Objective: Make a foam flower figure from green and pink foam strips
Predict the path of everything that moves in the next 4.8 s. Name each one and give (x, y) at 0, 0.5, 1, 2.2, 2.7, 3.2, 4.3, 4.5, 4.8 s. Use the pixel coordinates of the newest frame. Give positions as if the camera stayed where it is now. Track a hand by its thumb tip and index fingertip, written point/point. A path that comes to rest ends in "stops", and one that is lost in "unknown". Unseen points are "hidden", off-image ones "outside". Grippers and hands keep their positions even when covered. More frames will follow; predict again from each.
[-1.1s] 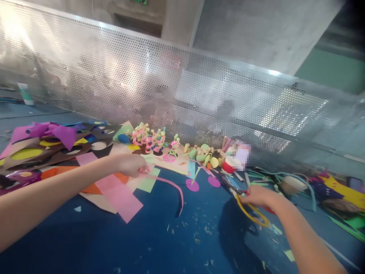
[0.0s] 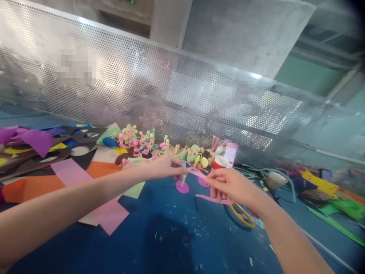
thin pink foam strip: (209, 186) (211, 198) (202, 197) (207, 204) (202, 208) (200, 207) (195, 204) stops
dark blue hot glue gun: (278, 219) (278, 219) (278, 219) (285, 215) (292, 220) (223, 183) (206, 187) stops
left hand: (189, 174)/(186, 178) (187, 176)/(187, 176) (185, 176)/(185, 168) (187, 173)/(185, 177) stops
right hand: (202, 181)/(204, 189) (198, 179)/(196, 180) (192, 176)/(190, 179) (268, 199)/(278, 201) (277, 209)/(283, 212) (215, 186)/(211, 188) (199, 191)/(203, 207) (199, 192)/(205, 209) (199, 192)/(206, 212)

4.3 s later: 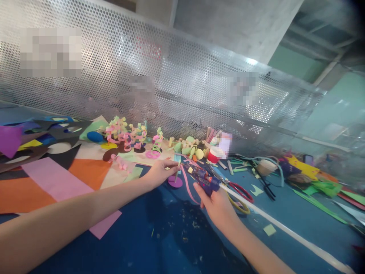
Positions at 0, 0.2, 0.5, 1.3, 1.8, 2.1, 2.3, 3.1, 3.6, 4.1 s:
thin pink foam strip: (192, 198) (192, 198) (193, 198) (193, 198) (194, 199) (196, 201) (196, 204) (194, 202) (203, 189) (201, 191)
dark blue hot glue gun: (205, 180) (205, 180) (205, 180) (207, 180) (207, 181) (255, 175) (300, 189) (273, 212) stops
right hand: (196, 184)/(201, 199) (196, 185)/(203, 202) (196, 185)/(204, 204) (198, 184)/(206, 205) (199, 185)/(201, 194) (241, 175)/(235, 181) (282, 182)/(279, 186) (193, 179)/(194, 176) (186, 167)/(186, 172) (183, 167)/(182, 170)

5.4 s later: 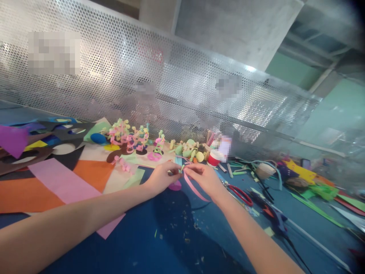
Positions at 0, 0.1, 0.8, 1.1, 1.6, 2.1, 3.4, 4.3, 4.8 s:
thin pink foam strip: (197, 193) (195, 194) (191, 197) (192, 199) (191, 200) (191, 201) (190, 200) (192, 201) (193, 201)

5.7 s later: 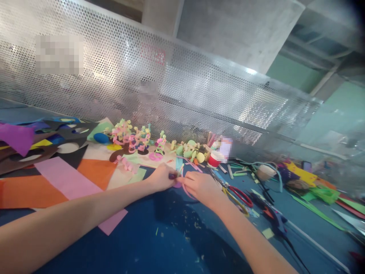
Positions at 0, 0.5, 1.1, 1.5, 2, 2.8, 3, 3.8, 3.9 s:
thin pink foam strip: (188, 193) (185, 203) (186, 164) (173, 163) (187, 175) (189, 178) (187, 174) (189, 176) (189, 177)
green stem on purple foam disc: (177, 181) (174, 183) (182, 176) (181, 176) stops
left hand: (176, 180)/(178, 182) (180, 184)/(179, 184) (182, 176)/(185, 178) (181, 174)/(185, 176) (181, 170)/(184, 168) (180, 171)/(184, 162) (181, 173)/(184, 162) (180, 170)/(182, 162) (180, 170)/(182, 162)
right hand: (185, 184)/(177, 180) (179, 183)/(180, 184) (182, 161)/(187, 168) (189, 169)/(184, 160) (190, 168)/(187, 166) (187, 166)/(186, 164) (185, 167)/(185, 165) (191, 160)/(183, 163) (193, 159)/(184, 164)

